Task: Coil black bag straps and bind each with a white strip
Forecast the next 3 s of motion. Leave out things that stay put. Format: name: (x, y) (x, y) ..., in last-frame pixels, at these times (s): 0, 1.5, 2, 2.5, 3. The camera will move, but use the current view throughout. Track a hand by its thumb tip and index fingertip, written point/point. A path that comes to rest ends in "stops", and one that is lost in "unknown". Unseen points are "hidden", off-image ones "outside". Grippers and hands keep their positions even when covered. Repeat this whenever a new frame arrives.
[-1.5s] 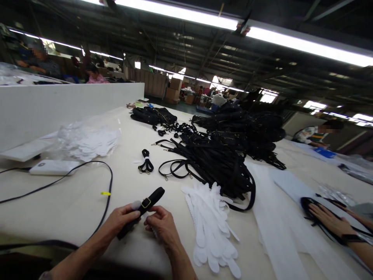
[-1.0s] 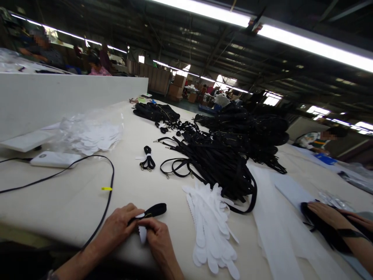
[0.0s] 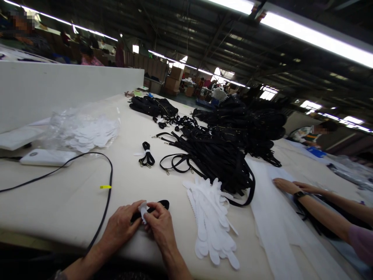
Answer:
black bag strap: (148, 210) (141, 217) stops
right hand: (145, 213)/(146, 205) (146, 212)/(148, 200) (145, 213)/(148, 198) (149, 207)/(142, 204) (147, 207)/(143, 210)

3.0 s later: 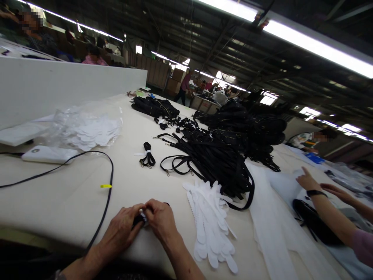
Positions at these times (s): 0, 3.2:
black bag strap: (140, 219) (129, 154)
white binding strip: (143, 215) (130, 152)
left hand: (139, 219)/(143, 207) (143, 190)/(144, 184)
right hand: (147, 208)/(143, 210) (155, 232)/(152, 231)

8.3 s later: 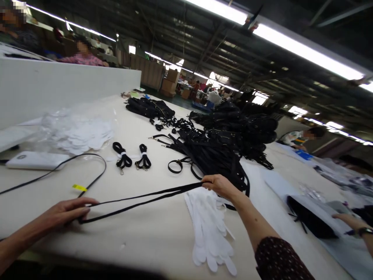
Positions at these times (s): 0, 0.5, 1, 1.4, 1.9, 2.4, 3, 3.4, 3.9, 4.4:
black bag strap: (146, 198) (146, 200) (159, 200) (157, 195) (156, 194) (160, 227) (155, 220) (154, 210) (149, 210) (137, 207)
right hand: (205, 184)/(202, 185) (197, 191)/(196, 190) (201, 194)/(198, 193) (213, 204)/(213, 201) (230, 194)/(225, 195) (180, 187)/(173, 191) (176, 209)/(169, 204) (159, 211)/(154, 207) (167, 217)/(160, 211) (170, 212)/(164, 210)

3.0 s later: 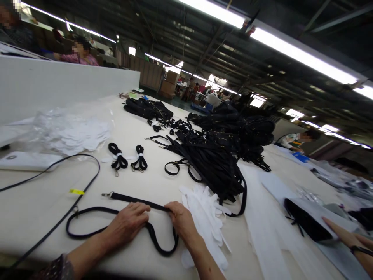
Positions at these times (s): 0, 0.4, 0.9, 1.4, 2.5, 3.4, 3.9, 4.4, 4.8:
black bag strap: (149, 223) (148, 213) (142, 213) (130, 211) (136, 213) (118, 217) (123, 213) (122, 211) (116, 211)
left hand: (145, 219)/(146, 223) (147, 217)/(152, 214) (140, 213)/(146, 210) (100, 206)/(106, 204) (132, 209)/(136, 210) (114, 204)/(120, 207) (114, 223)/(122, 210) (113, 217)/(122, 209) (109, 214)/(115, 209)
right hand: (171, 212)/(163, 207) (153, 215)/(147, 210) (162, 220)/(154, 214) (164, 215)/(158, 213) (155, 217)/(148, 223) (134, 215)/(135, 214) (135, 214)/(135, 214) (127, 212)/(125, 204) (128, 211)/(125, 206)

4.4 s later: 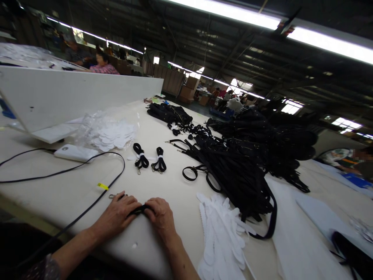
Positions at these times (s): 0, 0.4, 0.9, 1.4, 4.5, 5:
black bag strap: (142, 208) (137, 208) (131, 208) (135, 209) hidden hidden
left hand: (135, 213)/(142, 207) (131, 210)/(136, 206) (120, 201)/(126, 182) (128, 207)/(133, 204) unknown
right hand: (146, 210)/(145, 203) (147, 210)/(145, 205) (145, 210)/(144, 207) (146, 211)/(146, 204) (221, 223)/(219, 222) (230, 220)/(226, 219)

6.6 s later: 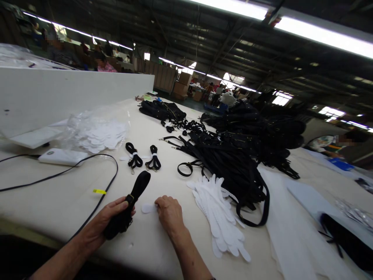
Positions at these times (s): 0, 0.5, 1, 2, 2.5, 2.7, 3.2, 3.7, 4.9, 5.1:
black bag strap: (129, 202) (126, 199) (140, 212) (143, 215) (143, 216) (144, 216) (144, 219) (147, 221) (144, 222) (143, 222)
white binding strip: (153, 208) (152, 209) (143, 208) (146, 232) (144, 217) (146, 214) (145, 219) (148, 222) stops
left hand: (131, 201)/(135, 202) (127, 197)/(131, 199) (139, 211)/(137, 191) (140, 218)/(147, 211) (140, 220)/(145, 205) (140, 221)/(144, 205) (140, 224)/(146, 208) stops
right hand: (160, 204)/(156, 206) (161, 207)/(154, 206) (148, 216)/(147, 207) (151, 227)/(142, 226) (150, 226)/(144, 223) (147, 219)/(145, 216) (146, 217)/(146, 223) (149, 216)/(150, 223) (150, 215)/(148, 203) (150, 216)/(149, 203)

